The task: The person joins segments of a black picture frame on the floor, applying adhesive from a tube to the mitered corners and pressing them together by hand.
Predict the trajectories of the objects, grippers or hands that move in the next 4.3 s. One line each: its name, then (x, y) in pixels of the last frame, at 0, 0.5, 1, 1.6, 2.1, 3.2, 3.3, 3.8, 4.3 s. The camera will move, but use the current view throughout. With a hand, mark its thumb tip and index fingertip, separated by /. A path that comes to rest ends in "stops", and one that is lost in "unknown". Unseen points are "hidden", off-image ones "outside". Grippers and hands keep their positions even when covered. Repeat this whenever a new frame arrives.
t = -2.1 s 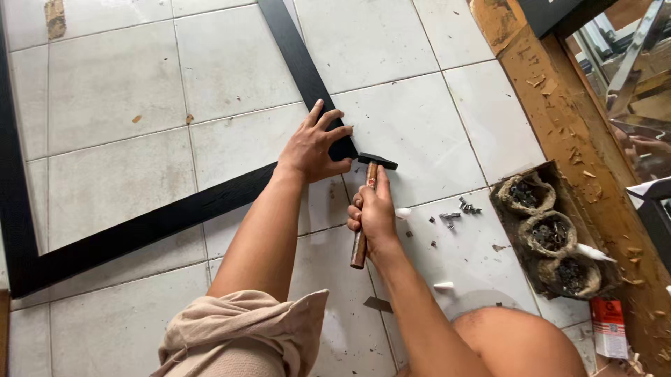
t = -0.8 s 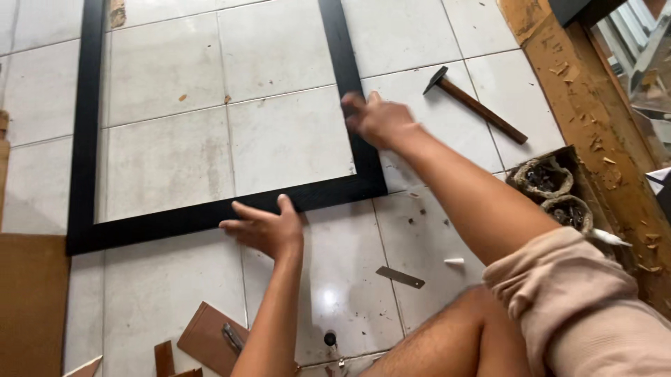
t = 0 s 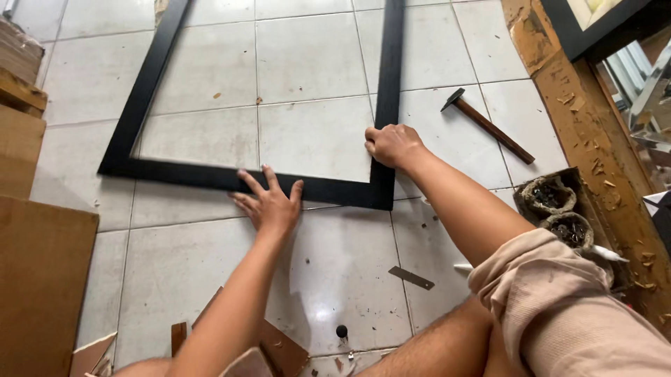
black picture frame with cream back: (381, 195) (331, 222) (324, 264) (324, 254) (322, 270) (320, 261) (320, 261) (334, 258) (330, 261)
left hand: (302, 185)/(265, 169) (286, 201)/(261, 179) (324, 319)/(332, 278) (270, 229)/(236, 242) (264, 217)/(218, 226) (263, 213)/(222, 226) (265, 212)/(228, 226) (263, 196)/(233, 207) (252, 198)/(222, 208)
right hand: (369, 143)/(369, 140) (342, 175)/(347, 174) (337, 222)/(339, 207) (364, 243)/(371, 221) (357, 217)/(379, 203) (370, 203)/(373, 201) (368, 201)/(371, 199) (362, 188)/(363, 184) (375, 177)/(354, 178)

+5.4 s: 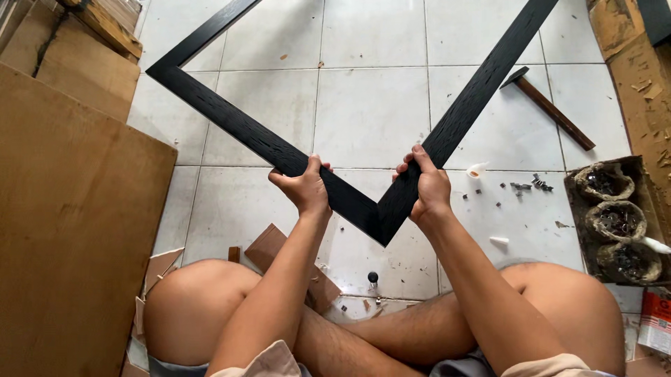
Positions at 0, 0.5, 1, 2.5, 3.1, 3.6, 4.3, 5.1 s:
black picture frame with cream back: (382, 223) (385, 221) (380, 220) (331, 211) (369, 215) (380, 203) (378, 193) (388, 198)
left hand: (318, 158)/(289, 158) (315, 144)/(285, 149) (305, 119)/(277, 124) (286, 77)/(257, 55) (363, 122)/(338, 110) (380, 132)/(353, 112) (379, 133)/(357, 113) (379, 148)/(362, 128)
right hand: (414, 145)/(408, 157) (424, 133)/(418, 141) (458, 130)/(457, 125) (420, 283)/(421, 272) (411, 261)/(415, 255) (411, 245)/(423, 224) (405, 229)/(420, 213) (407, 229)/(423, 222)

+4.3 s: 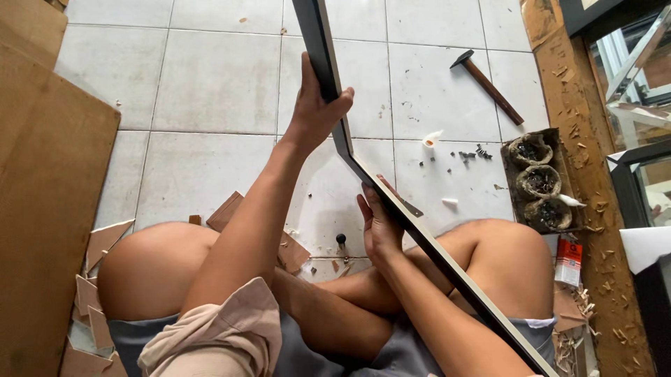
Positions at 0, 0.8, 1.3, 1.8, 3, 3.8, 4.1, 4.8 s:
black picture frame with cream back: (346, 155) (354, 162) stops
small white glue bottle: (430, 143) (430, 143) (430, 143) (430, 143) (380, 165) stops
left hand: (349, 91)/(329, 70) (347, 110)/(331, 89) (357, 108)/(339, 90) (356, 109)/(337, 86) (359, 102)/(341, 82) stops
right hand: (369, 192)/(382, 178) (370, 193)/(384, 187) (365, 197)/(367, 198) (456, 132)/(469, 123) (380, 173)/(386, 172) (375, 167)/(388, 171) stops

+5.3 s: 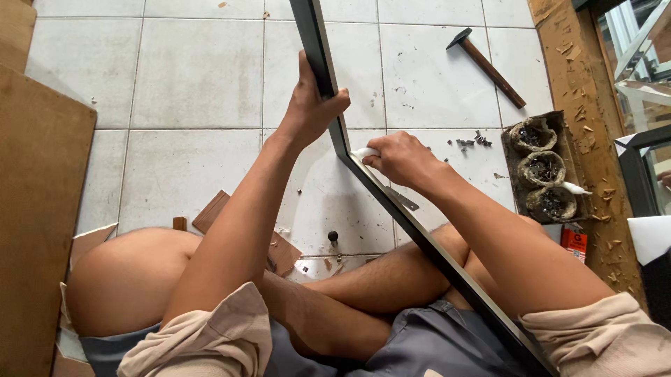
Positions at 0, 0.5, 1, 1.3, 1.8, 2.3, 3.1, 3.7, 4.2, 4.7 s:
small white glue bottle: (368, 154) (368, 154) (379, 148) (417, 127) (412, 132) (411, 133) stops
right hand: (364, 160)/(379, 162) (365, 159)/(381, 163) (375, 156)/(382, 156) (413, 131)/(413, 127) (407, 138)/(409, 128) (406, 140)/(408, 127) (362, 167)/(367, 182) (360, 167)/(357, 177) stops

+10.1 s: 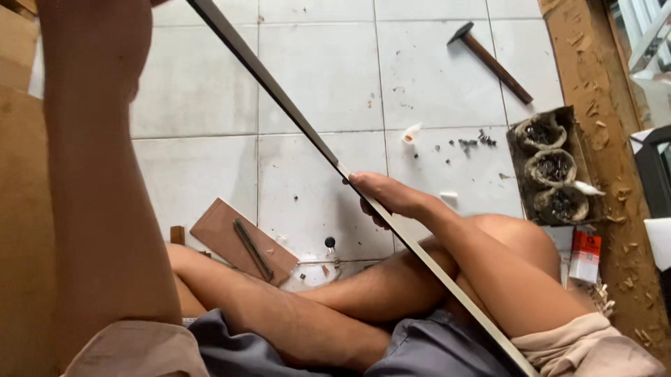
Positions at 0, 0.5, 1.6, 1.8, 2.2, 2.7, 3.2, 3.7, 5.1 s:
black picture frame with cream back: (341, 169) (353, 151) (373, 140) (375, 133) (383, 117) (385, 104) (401, 96) (401, 99) (397, 86)
small white glue bottle: (411, 137) (411, 137) (411, 137) (411, 137) (411, 137) (411, 137) (457, 91) (442, 90) (429, 77)
right hand: (351, 175)/(351, 194) (365, 162)/(368, 174) (369, 160)/(390, 172) (371, 158)/(393, 165) (378, 144)/(399, 146) (436, 142)/(433, 119) (438, 93)/(440, 88) (430, 86)/(434, 72) (421, 88)/(424, 77)

